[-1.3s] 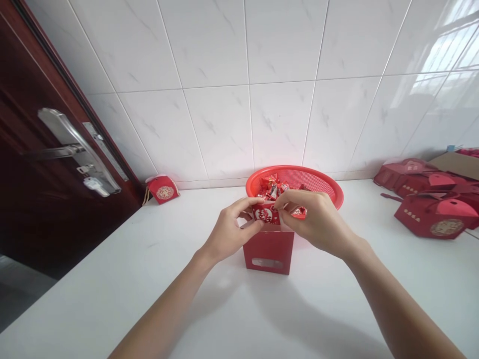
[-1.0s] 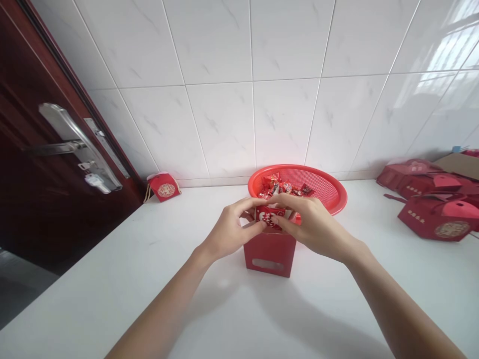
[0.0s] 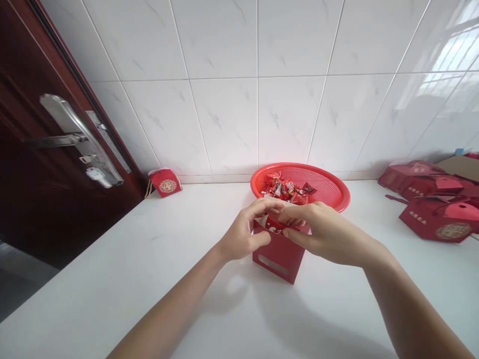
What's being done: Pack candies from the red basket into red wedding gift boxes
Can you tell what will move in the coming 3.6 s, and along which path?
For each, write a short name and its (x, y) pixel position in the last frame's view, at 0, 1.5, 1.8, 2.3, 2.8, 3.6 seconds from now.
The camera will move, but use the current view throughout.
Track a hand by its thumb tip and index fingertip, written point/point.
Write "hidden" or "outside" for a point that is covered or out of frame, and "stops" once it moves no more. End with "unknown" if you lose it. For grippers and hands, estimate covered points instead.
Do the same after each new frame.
tall red gift box with window: (279, 251) (297, 257) stops
left hand: (266, 238)/(290, 210) (289, 263)/(280, 205) (292, 266)/(290, 226) (293, 263)/(290, 233) (295, 269)/(295, 228) (295, 267)/(294, 232)
right hand: (290, 229)/(282, 236) (309, 245)/(313, 261) (310, 245)/(317, 258) (314, 258)/(310, 266) (301, 277)/(302, 260) (300, 268)/(302, 256)

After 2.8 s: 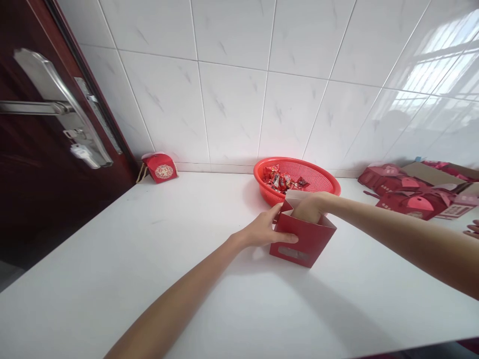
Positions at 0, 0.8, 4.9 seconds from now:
right hand: (304, 251)/(304, 238) (304, 244)/(303, 235) (311, 226)/(306, 216)

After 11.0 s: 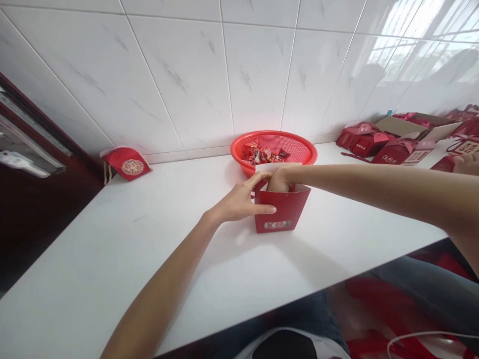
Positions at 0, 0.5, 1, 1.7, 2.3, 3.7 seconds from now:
tall red gift box with window: (280, 205) (280, 204) (279, 204) (278, 200) (282, 211) (276, 219)
red and white candy packet: hidden hidden hidden (278, 218) (282, 228) (277, 235)
left hand: (277, 209)/(278, 180) (278, 208)/(279, 178) (276, 205)/(278, 175) (274, 198)/(269, 158) (278, 191)/(272, 180) (270, 186)/(262, 175)
right hand: (249, 196)/(256, 191) (255, 181)/(260, 179) (269, 175)/(265, 168) (294, 185)/(291, 166) (295, 181)/(287, 185) (291, 186)/(285, 190)

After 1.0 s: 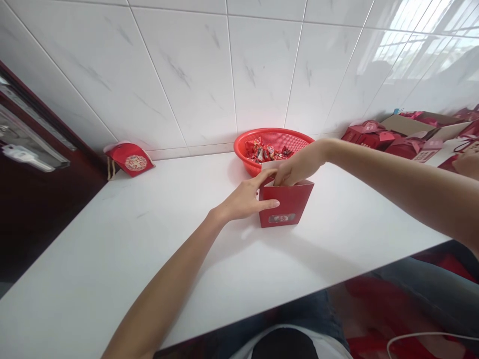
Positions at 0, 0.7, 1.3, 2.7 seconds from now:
tall red gift box with window: (284, 202) (282, 198) (286, 209) (280, 217)
red and white candy packet: hidden (282, 216) (286, 226) (281, 233)
left hand: (280, 203)/(283, 173) (279, 196)/(274, 156) (283, 189)/(277, 178) (275, 183)/(267, 173)
right hand: (273, 172)/(269, 166) (299, 183)/(296, 164) (300, 179)/(292, 183) (296, 185)/(290, 188)

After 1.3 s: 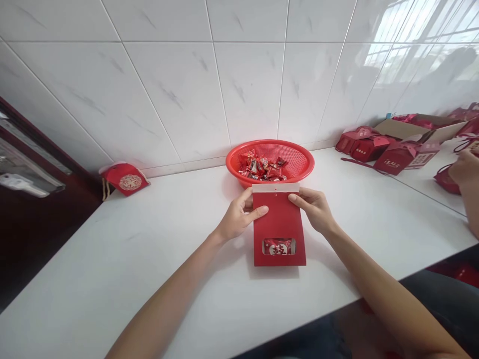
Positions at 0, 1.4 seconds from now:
tall red gift box with window: (278, 227) (273, 236)
left hand: (272, 207)/(268, 193) (265, 200)/(258, 188)

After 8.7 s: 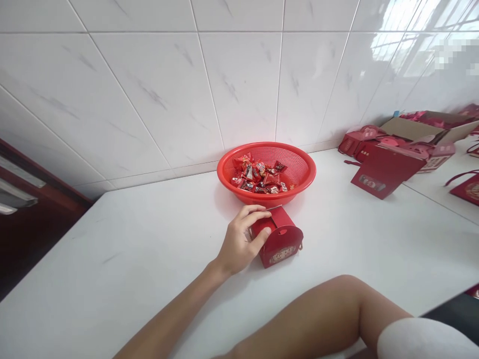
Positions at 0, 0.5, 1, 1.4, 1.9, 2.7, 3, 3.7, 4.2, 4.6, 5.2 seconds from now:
small red gift box with gold emblem: (277, 237) (277, 237) (267, 236) (264, 235) (260, 239) (257, 247) (259, 249) (255, 244) (252, 246) stops
left hand: (268, 226)/(273, 216) (280, 241)/(274, 210) unknown

